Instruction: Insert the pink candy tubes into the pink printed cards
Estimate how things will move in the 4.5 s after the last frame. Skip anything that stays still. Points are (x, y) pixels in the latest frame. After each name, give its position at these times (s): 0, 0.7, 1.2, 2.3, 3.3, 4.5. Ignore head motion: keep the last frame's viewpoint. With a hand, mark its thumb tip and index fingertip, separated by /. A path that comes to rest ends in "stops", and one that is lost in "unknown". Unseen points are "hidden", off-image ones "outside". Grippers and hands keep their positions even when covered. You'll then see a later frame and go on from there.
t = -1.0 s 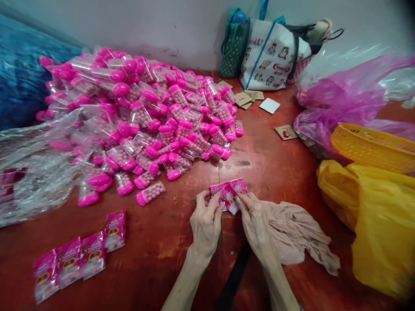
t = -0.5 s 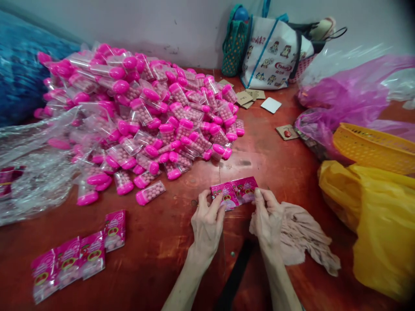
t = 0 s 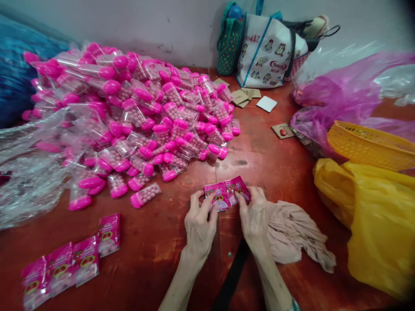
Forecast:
pink printed card sleeve: (232, 191) (235, 191) (221, 196) (203, 225) (114, 235) (180, 190)
pink-capped candy tube: (145, 195) (145, 195) (145, 195) (145, 195) (141, 198) (204, 201)
left hand: (214, 206)/(215, 194) (208, 205)/(209, 196) (210, 205)/(211, 197) (205, 222)/(204, 218) (113, 229)/(104, 229) (182, 189)/(183, 190)
right hand: (243, 195)/(241, 191) (249, 191)/(249, 195) (233, 195)/(234, 198) (213, 230)/(206, 236) (144, 199)/(138, 199) (200, 205)/(203, 200)

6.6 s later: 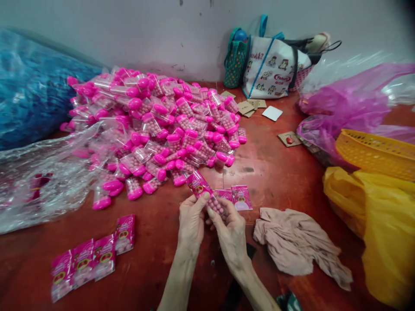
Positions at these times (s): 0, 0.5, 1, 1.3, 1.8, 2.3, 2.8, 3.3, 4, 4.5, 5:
pink printed card sleeve: (199, 186) (202, 183) (204, 184) (203, 183) (204, 184) (205, 186) (211, 191) (213, 192) (167, 208) (128, 224) (149, 225)
pink-capped candy tube: (215, 203) (217, 203) (217, 205) (216, 202) (218, 203) (212, 201) (213, 196) (215, 195) (168, 209) (128, 224) (149, 225)
left hand: (210, 194)/(210, 199) (208, 194)/(211, 199) (212, 196)/(214, 201) (209, 193)/(212, 199) (211, 195)/(212, 203) (208, 193)/(211, 204) (217, 198)/(220, 207) (219, 199)/(221, 212) (177, 217)/(178, 217) (135, 236)/(125, 229) (222, 159)/(228, 150)
right hand: (212, 210)/(213, 200) (212, 206)/(214, 202) (211, 207)/(213, 204) (211, 207)/(214, 205) (213, 205)/(215, 205) (211, 209)/(217, 191) (217, 205)/(213, 198) (219, 204)/(217, 197) (236, 216)/(239, 198) (271, 223)/(270, 227) (269, 223)/(267, 220)

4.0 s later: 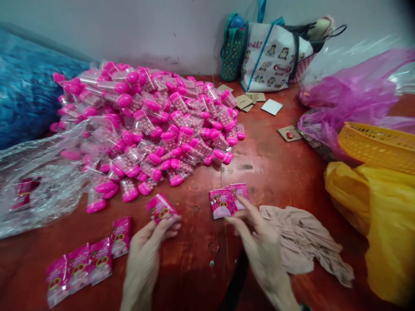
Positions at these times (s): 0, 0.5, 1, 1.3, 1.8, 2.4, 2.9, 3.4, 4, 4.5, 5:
pink printed card sleeve: (161, 210) (121, 228) (143, 228) stops
pink printed card sleeve: (222, 203) (222, 203) (222, 203) (222, 203) (222, 203) (222, 203) (222, 203) (225, 212) (225, 212) (226, 213) (228, 215)
pink printed card sleeve: (239, 195) (239, 195) (239, 195) (239, 195) (239, 195) (239, 195) (239, 195) (240, 197) (245, 196) (230, 204) (233, 204)
pink-capped candy tube: (163, 212) (121, 228) (143, 228) stops
heap of pink candy tubes: (152, 124) (152, 124) (149, 125) (150, 126) (146, 128) (153, 136) (144, 131) stops
left hand: (172, 220)/(174, 220) (128, 240)/(119, 233) (219, 157)/(225, 147) (220, 171)/(219, 163) (199, 128)/(189, 113) (211, 150)/(202, 133) (203, 181)/(203, 166) (220, 215)/(221, 203) (221, 218)/(220, 208) stops
right hand: (233, 217)/(236, 198) (270, 221)/(269, 225) (268, 222)/(265, 219) (271, 216)/(268, 222) (217, 123)/(226, 110) (216, 139)/(222, 125) (236, 212)/(238, 205) (250, 200)/(248, 200) (257, 203)/(253, 205) (240, 217)/(237, 220) (247, 216)/(238, 215)

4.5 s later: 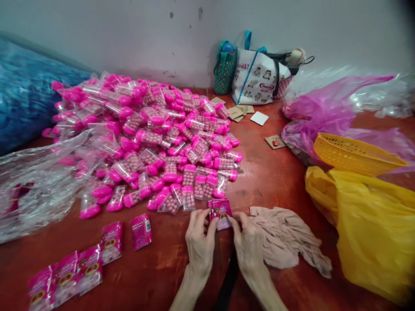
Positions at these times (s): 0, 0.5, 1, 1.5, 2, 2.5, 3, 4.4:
pink printed card sleeve: (220, 214) (221, 216) (221, 215) (217, 218) (212, 217) (206, 216) (205, 217) (197, 221)
left hand: (213, 219)/(212, 212) (215, 219)/(213, 210) (220, 216)/(219, 207) (218, 212)/(217, 212) (215, 213)/(211, 215) (211, 213)/(203, 213) (206, 216)/(204, 217) (194, 210)/(193, 206)
right hand: (233, 217)/(230, 221) (239, 216)/(231, 216) (231, 219)/(233, 231) (224, 227)/(221, 230) (220, 222)/(221, 238) (213, 224)/(211, 227) (215, 222)/(210, 223) (218, 224)/(212, 211)

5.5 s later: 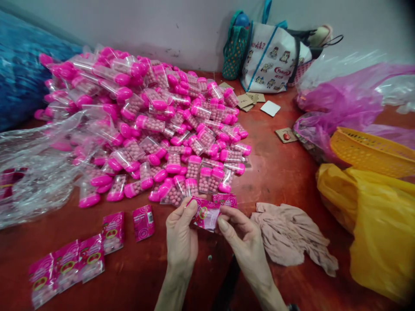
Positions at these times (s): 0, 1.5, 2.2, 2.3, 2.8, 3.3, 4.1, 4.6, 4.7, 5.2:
pink printed card sleeve: (204, 213) (217, 222) (185, 209) (183, 204) (190, 186) (198, 191) (200, 192) (198, 189) (198, 189) (194, 195)
pink-capped candy tube: (216, 179) (216, 179) (216, 179) (216, 178) (225, 190) (221, 194) (219, 210) (218, 210) (218, 210) (213, 208)
left hand: (197, 200)/(201, 198) (212, 216)/(214, 221) (178, 204)/(173, 203) (174, 200)/(168, 199) (183, 187)/(175, 185) (194, 188)/(190, 186) (195, 187)/(190, 184) (209, 193)/(203, 186) (209, 193)/(203, 187) (209, 192)/(208, 187)
right hand: (221, 221)/(217, 209) (227, 220)/(220, 218) (224, 191)/(224, 181) (216, 182)/(222, 177) (227, 182)/(224, 184) (222, 194)/(219, 189) (215, 207)/(213, 197) (214, 206)/(212, 203) (213, 207)/(212, 202) (213, 209)/(207, 200)

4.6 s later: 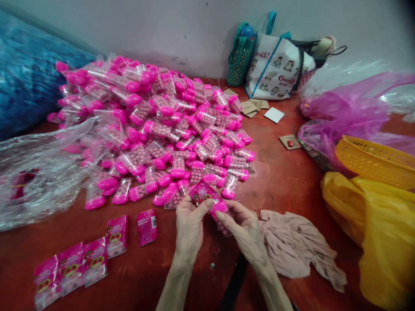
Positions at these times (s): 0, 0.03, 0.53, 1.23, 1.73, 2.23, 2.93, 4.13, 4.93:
pink printed card sleeve: (203, 195) (203, 195) (199, 201) (204, 203) (190, 199) (191, 199) (223, 213) (210, 209) (214, 210)
pink-capped candy tube: (222, 217) (222, 217) (218, 214) (220, 214) (229, 206) (228, 207) hidden hidden hidden
left hand: (214, 199)/(207, 192) (214, 199)/(208, 193) (214, 198)/(213, 194) (218, 201)/(222, 202) (197, 190)/(217, 191) (195, 191)/(215, 190) (222, 218)/(217, 196) (198, 199)/(200, 209) (203, 200)/(203, 205)
right hand: (218, 213)/(217, 209) (218, 213)/(216, 209) (217, 216)/(211, 207) (218, 217)/(219, 213) (233, 204)/(232, 197) (230, 208)/(232, 194) (228, 205)/(227, 217) (221, 217)/(223, 214) (230, 210)/(224, 204)

